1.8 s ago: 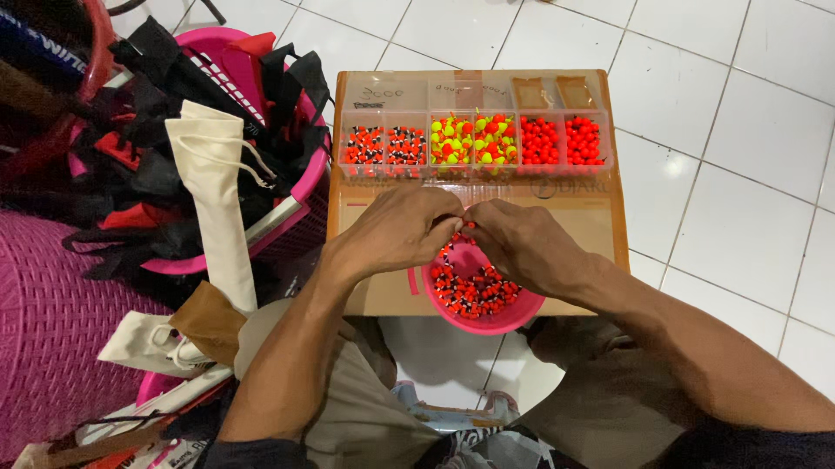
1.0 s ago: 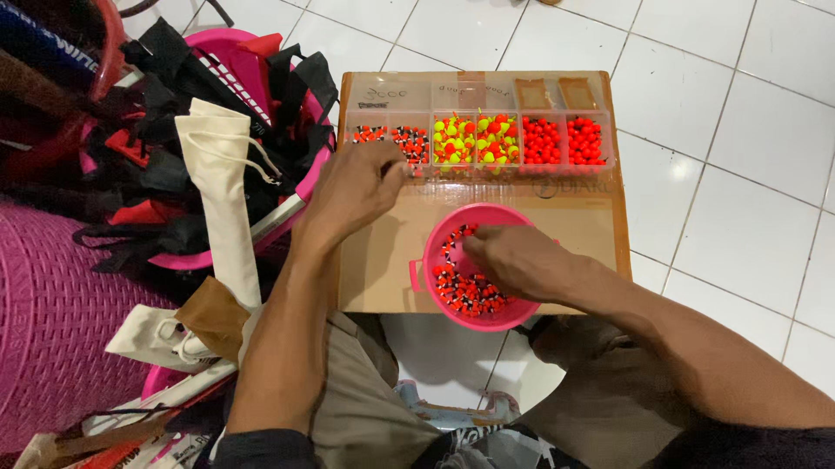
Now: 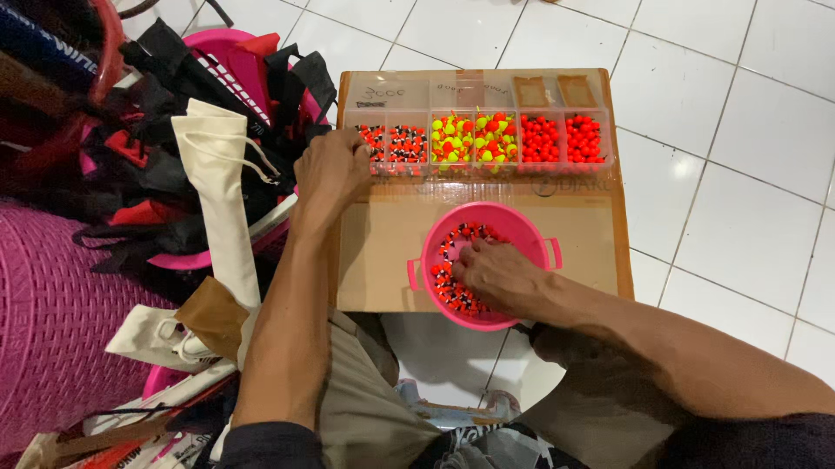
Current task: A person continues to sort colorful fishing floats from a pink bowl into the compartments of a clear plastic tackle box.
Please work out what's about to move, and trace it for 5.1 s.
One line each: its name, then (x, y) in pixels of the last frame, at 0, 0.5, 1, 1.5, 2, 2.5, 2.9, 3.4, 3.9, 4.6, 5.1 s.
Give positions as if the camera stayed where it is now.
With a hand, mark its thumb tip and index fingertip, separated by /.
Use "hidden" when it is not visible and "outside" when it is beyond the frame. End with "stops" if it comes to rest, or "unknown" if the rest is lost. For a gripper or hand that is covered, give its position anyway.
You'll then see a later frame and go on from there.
left hand: (362, 154)/(364, 159) (365, 151)/(365, 159) (368, 155)/(370, 162) (373, 155)/(371, 165) (382, 150)/(375, 168) (394, 156)/(386, 168) (398, 156)/(390, 169) (399, 158)/(391, 170) (402, 161)/(392, 173) (413, 172)/(402, 183) (420, 174)/(411, 185)

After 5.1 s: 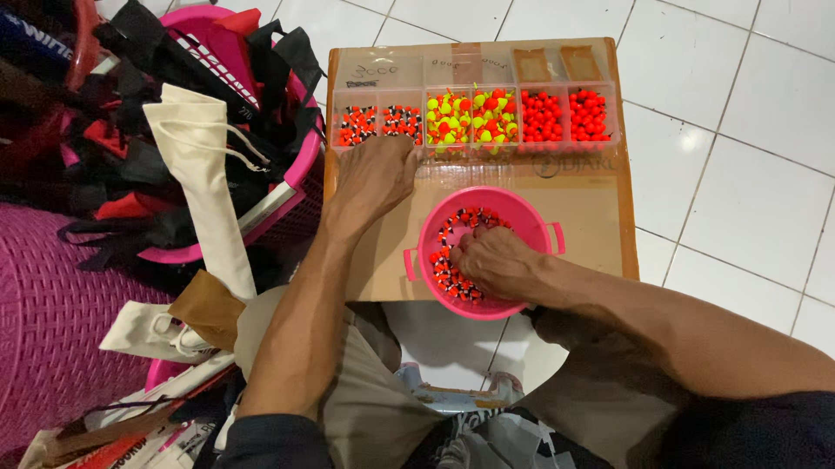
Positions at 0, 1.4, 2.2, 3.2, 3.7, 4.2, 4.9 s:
left hand: (416, 158)/(407, 170) (403, 136)/(392, 151) (381, 129)/(373, 148) (450, 198)/(464, 200) (448, 192)/(464, 197) (332, 122)/(338, 130) (339, 124)/(336, 136)
right hand: (470, 266)/(472, 260) (471, 261)/(472, 261) (484, 259)/(487, 260) (470, 207)/(474, 203) (475, 201)/(473, 200) (471, 221)/(472, 218) (497, 244)/(483, 239)

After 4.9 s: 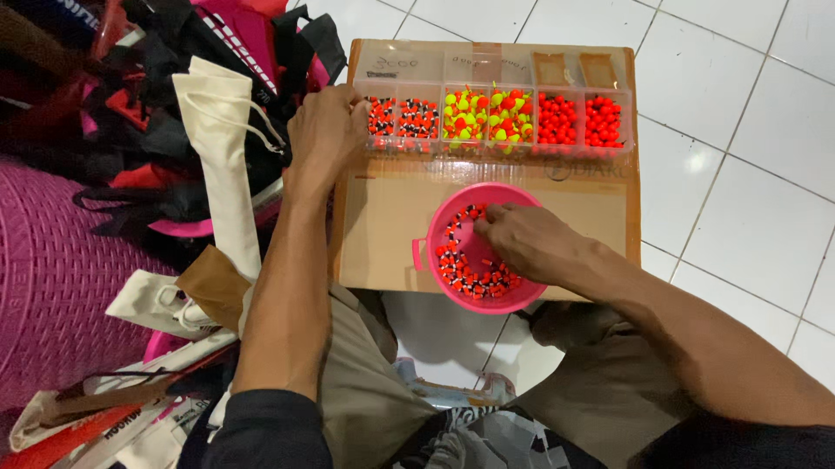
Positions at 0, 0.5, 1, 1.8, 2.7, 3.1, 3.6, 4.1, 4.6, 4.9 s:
orange and black fishing float: hidden hidden hidden hidden hidden hidden hidden hidden (460, 217) (475, 188)
left hand: (358, 110)/(353, 123) (368, 109)/(364, 120) (403, 136)/(408, 137) (460, 186)/(482, 186) (355, 100)/(348, 124) (356, 100)/(343, 127) (394, 122)/(377, 149) (463, 204)/(456, 204) (449, 188)/(451, 190) (456, 200)/(475, 201)
right hand: (503, 241)/(489, 236) (473, 235)/(452, 218) (480, 240)/(468, 228) (488, 203)/(489, 203) (493, 195)/(513, 205) (502, 220)/(499, 219) (482, 241)/(472, 226) (466, 241)/(471, 233) (483, 240)/(473, 220) (482, 204)/(489, 196)

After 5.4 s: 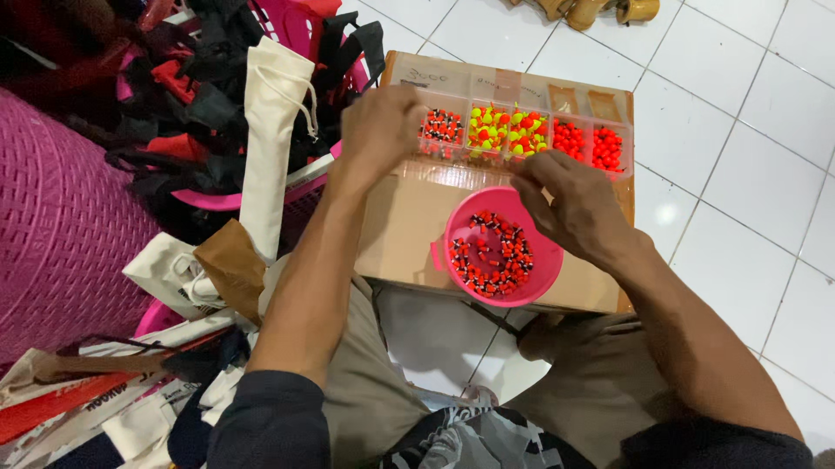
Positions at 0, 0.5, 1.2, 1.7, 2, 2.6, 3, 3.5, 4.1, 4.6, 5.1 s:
left hand: (423, 117)/(420, 121) (394, 108)/(386, 128) (410, 110)/(389, 129) (410, 111)/(396, 130) (422, 112)/(400, 127) (485, 182)/(498, 187) (426, 121)/(418, 134) (436, 111)/(424, 128) (427, 109)/(405, 125) (433, 115)/(433, 129) (482, 148)/(492, 153)
right hand: (514, 181)/(519, 180) (498, 214)/(507, 220) (477, 247)/(461, 241) (477, 244)/(464, 243) (495, 246)/(476, 242) (498, 196)/(505, 193) (519, 176)/(524, 174) (516, 192)/(524, 200) (477, 233)/(469, 224) (473, 247)/(468, 237) (505, 220)/(491, 204)

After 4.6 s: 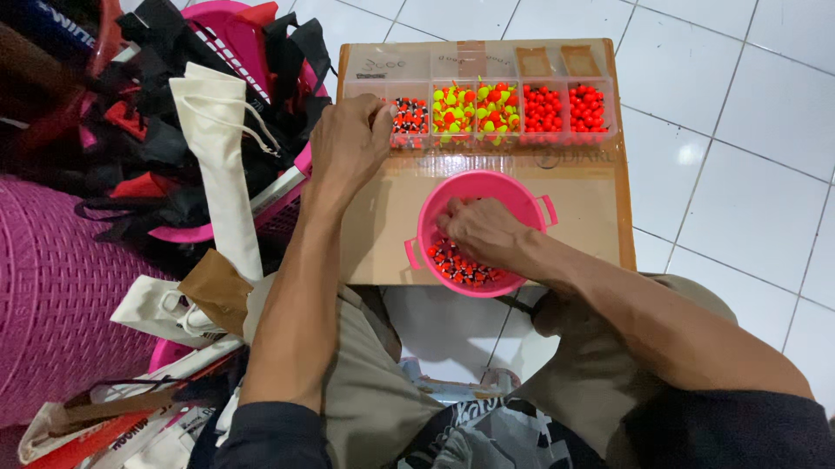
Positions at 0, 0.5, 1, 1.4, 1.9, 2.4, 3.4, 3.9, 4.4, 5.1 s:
orange and black fishing float: hidden (456, 205) (463, 156) hidden hidden hidden hidden hidden hidden hidden
left hand: (382, 112)/(387, 125) (432, 141)/(445, 143) (453, 164)/(464, 170) (398, 113)/(399, 127) (365, 112)/(353, 134) (366, 89)/(364, 128) (331, 187)/(347, 191) (220, 235)/(308, 222) (75, 318)/(249, 274) (320, 88)/(357, 108)
right hand: (459, 237)/(453, 227) (475, 210)/(459, 195) (470, 164)/(463, 154) (466, 151)/(458, 148) (416, 95)/(410, 93) (449, 177)/(441, 167) (476, 224)/(463, 217) (471, 229)/(461, 224) (476, 231)/(462, 224) (424, 96)/(420, 101)

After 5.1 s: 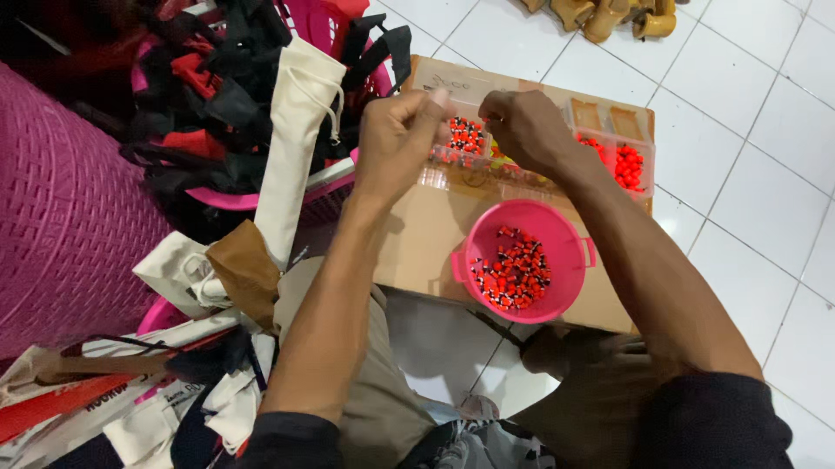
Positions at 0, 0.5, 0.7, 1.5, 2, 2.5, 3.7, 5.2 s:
left hand: (441, 93)/(458, 119) (457, 106)/(430, 149) (478, 126)/(441, 159) (491, 218)/(485, 214) (492, 215)/(486, 213) (494, 216)/(485, 214) (503, 204)/(495, 203) (499, 207)/(484, 206)
right hand: (496, 121)/(489, 125) (495, 131)/(490, 124) (516, 193)/(512, 197) (547, 283)/(547, 292) (537, 297)/(531, 300) (506, 271)/(487, 253) (502, 274)/(490, 255) (585, 178)/(582, 181)

